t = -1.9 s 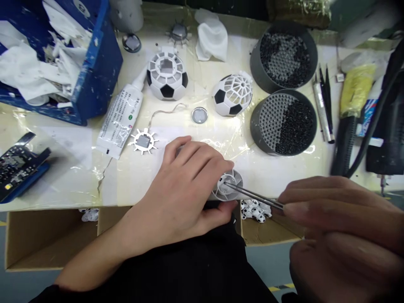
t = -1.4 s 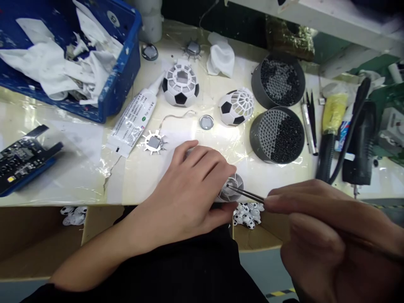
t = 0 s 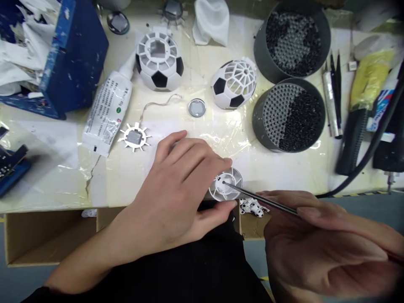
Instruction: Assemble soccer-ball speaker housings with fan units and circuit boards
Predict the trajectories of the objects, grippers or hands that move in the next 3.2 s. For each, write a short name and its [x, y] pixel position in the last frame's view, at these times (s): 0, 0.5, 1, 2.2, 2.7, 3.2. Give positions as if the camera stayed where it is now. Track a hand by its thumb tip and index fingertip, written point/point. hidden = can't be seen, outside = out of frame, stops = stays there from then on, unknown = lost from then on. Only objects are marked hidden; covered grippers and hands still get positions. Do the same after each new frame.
white round fan unit: [226, 184] [224, 185] [225, 184] [223, 185] [224, 184] [237, 205]
silver metal tweezers: [290, 210] [307, 194] [297, 212] hidden [388, 125] hidden
left hand: [229, 194]/[229, 172] [230, 195]/[231, 172] [234, 209]/[240, 167] [201, 256]/[198, 259] [233, 202]/[214, 168] [242, 221]/[223, 172]
right hand: [355, 244]/[324, 208] [365, 197]/[334, 189] [381, 242]/[332, 215] unknown

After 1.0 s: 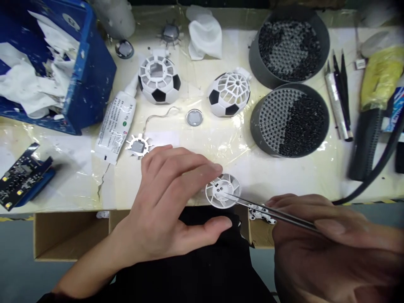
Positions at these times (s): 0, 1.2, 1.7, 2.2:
white round fan unit: [223, 190] [222, 191] [223, 190] [232, 211]
silver metal tweezers: [294, 220] hidden [401, 127] hidden
left hand: [230, 215]/[229, 175] [199, 260]/[196, 263] [230, 208]/[211, 174] [234, 227]/[211, 181]

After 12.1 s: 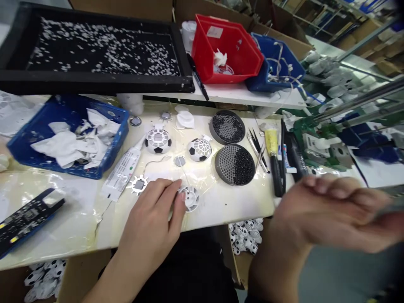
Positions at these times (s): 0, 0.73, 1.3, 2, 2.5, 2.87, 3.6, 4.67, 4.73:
white round fan unit: [189, 199] [194, 216] stops
black circuit board with blue battery: [28, 219] [28, 219] [28, 219] [28, 219] [34, 217] [57, 244] [160, 223] [172, 201] [173, 200]

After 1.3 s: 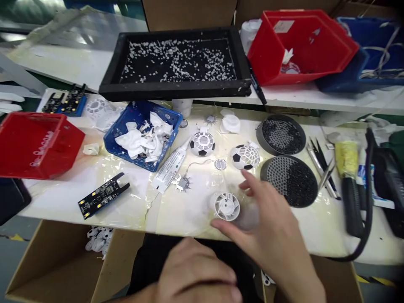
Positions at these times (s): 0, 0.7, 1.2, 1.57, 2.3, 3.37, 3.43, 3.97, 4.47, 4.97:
white round fan unit: [226, 206] [226, 206] [226, 206] [226, 206] [226, 206] [226, 206] [226, 206] [226, 206] [226, 206] [278, 219]
black circuit board with blue battery: [104, 196] [104, 196] [111, 192] [121, 217] [201, 225] [212, 206] stops
right hand: [226, 214]/[249, 174] [215, 215]/[205, 200] [207, 212]/[206, 211] [212, 215]/[208, 211] [218, 214]/[215, 218] [232, 210]/[234, 188] [233, 209]/[238, 186] [251, 205]/[259, 186] [234, 221]/[258, 194] [252, 222]/[296, 201]

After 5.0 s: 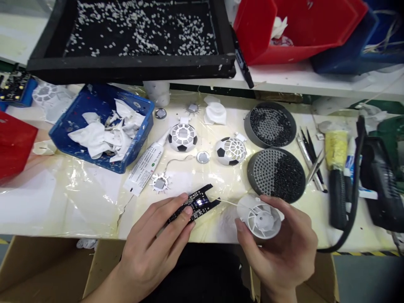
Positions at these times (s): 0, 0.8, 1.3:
right hand: [235, 220]/[281, 201] [232, 218]/[273, 197] [229, 219]/[290, 202]

